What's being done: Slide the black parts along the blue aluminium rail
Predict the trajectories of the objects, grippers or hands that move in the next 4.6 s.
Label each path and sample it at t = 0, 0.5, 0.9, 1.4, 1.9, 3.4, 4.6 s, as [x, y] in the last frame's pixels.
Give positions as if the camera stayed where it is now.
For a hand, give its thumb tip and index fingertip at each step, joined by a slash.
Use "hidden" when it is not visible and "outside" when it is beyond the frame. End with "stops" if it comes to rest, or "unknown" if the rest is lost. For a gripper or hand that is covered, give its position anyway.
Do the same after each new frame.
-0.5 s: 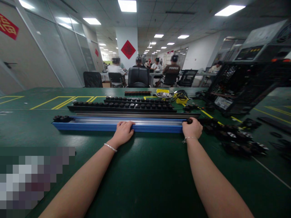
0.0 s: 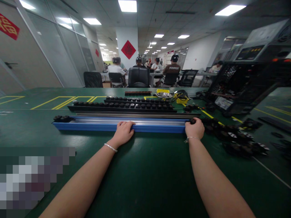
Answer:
small black plastic part: [192, 121] [194, 121] [195, 121] [199, 121] [214, 128] hidden hidden
small black plastic part: [66, 119] [66, 119] [66, 119] [66, 119] [66, 119] [69, 118] [73, 117]
left hand: [133, 130]/[135, 125] [133, 129]/[135, 125] [133, 130]/[135, 125] [133, 130]/[135, 125] [133, 130]/[135, 125] [75, 119]/[71, 116] [79, 120]/[72, 118]
right hand: [189, 123]/[192, 118] [190, 123]/[194, 119] [191, 123]/[194, 119] [195, 124]/[198, 119] [208, 130]/[213, 126] [179, 124]/[177, 120] [180, 124]/[177, 120]

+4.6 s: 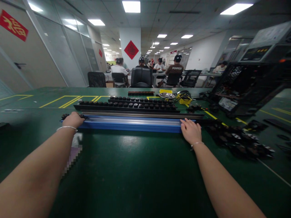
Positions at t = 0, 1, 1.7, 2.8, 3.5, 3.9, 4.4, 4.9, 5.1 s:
small black plastic part: [80, 116] [81, 116] [83, 116] [85, 116] [89, 117] [90, 116] [92, 117] [93, 117] [95, 117]
left hand: [85, 118]/[79, 116] [85, 118]/[80, 117] [87, 118]/[83, 117] [90, 119]/[85, 118] [94, 118]/[90, 118] [95, 117]/[89, 117] [97, 117]/[90, 117] [100, 117]/[92, 118] [100, 117]/[93, 118]

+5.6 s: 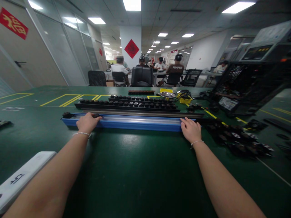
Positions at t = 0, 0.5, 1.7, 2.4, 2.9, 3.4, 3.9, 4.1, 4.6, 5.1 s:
small black plastic part: [96, 116] [98, 116] [103, 116] [106, 116] [110, 116] [111, 117] [112, 117] [113, 117] [115, 117] [119, 117]
left hand: [102, 116]/[94, 116] [103, 116]/[97, 117] [108, 117]/[102, 117] [111, 117]/[105, 117] [113, 118]/[108, 117] [113, 118]/[109, 117] [114, 118]/[111, 117] [114, 119]/[111, 117] [115, 119]/[113, 116] [117, 119]/[115, 116]

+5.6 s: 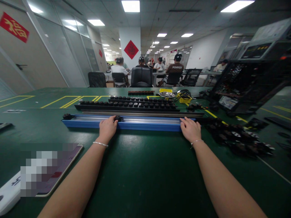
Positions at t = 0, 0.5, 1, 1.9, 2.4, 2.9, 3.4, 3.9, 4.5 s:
small black plastic part: [118, 118] [121, 118] [121, 118] [123, 119] [124, 119] [125, 119] [127, 119] [128, 119] [131, 119]
left hand: [117, 120]/[115, 117] [118, 121]/[118, 117] [118, 121]/[119, 117] [121, 122]/[121, 117] [123, 123]/[121, 117] [125, 125]/[123, 118] [126, 126]/[124, 118] [127, 127]/[126, 118] [130, 128]/[128, 118]

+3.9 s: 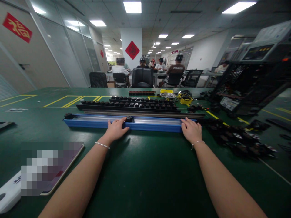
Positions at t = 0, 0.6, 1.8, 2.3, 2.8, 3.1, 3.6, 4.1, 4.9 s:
small black plastic part: [129, 119] [132, 119] [134, 120] [135, 119] [137, 119] [138, 120] [139, 120] [141, 119] [142, 120]
left hand: [128, 127]/[127, 118] [131, 128]/[129, 118] [133, 130]/[131, 118] [134, 131]/[132, 118] [135, 131]/[134, 118] [136, 131]/[135, 118] [137, 132]/[135, 118] [139, 132]/[138, 119] [141, 130]/[140, 119]

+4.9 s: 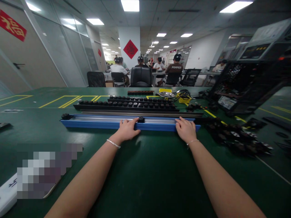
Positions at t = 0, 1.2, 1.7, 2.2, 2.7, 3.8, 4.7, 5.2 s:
small black plastic part: [141, 119] [145, 119] [146, 119] [147, 119] [147, 120] [150, 120] [153, 120] [154, 120]
left hand: [140, 130]/[139, 119] [143, 134]/[142, 118] [143, 136]/[143, 120] stops
right hand: [177, 123]/[175, 120] [152, 129]/[148, 123] [152, 129]/[148, 123] [153, 130]/[149, 123] [154, 129]/[149, 123] [157, 128]/[152, 123] [159, 128]/[155, 123] [161, 128]/[156, 123]

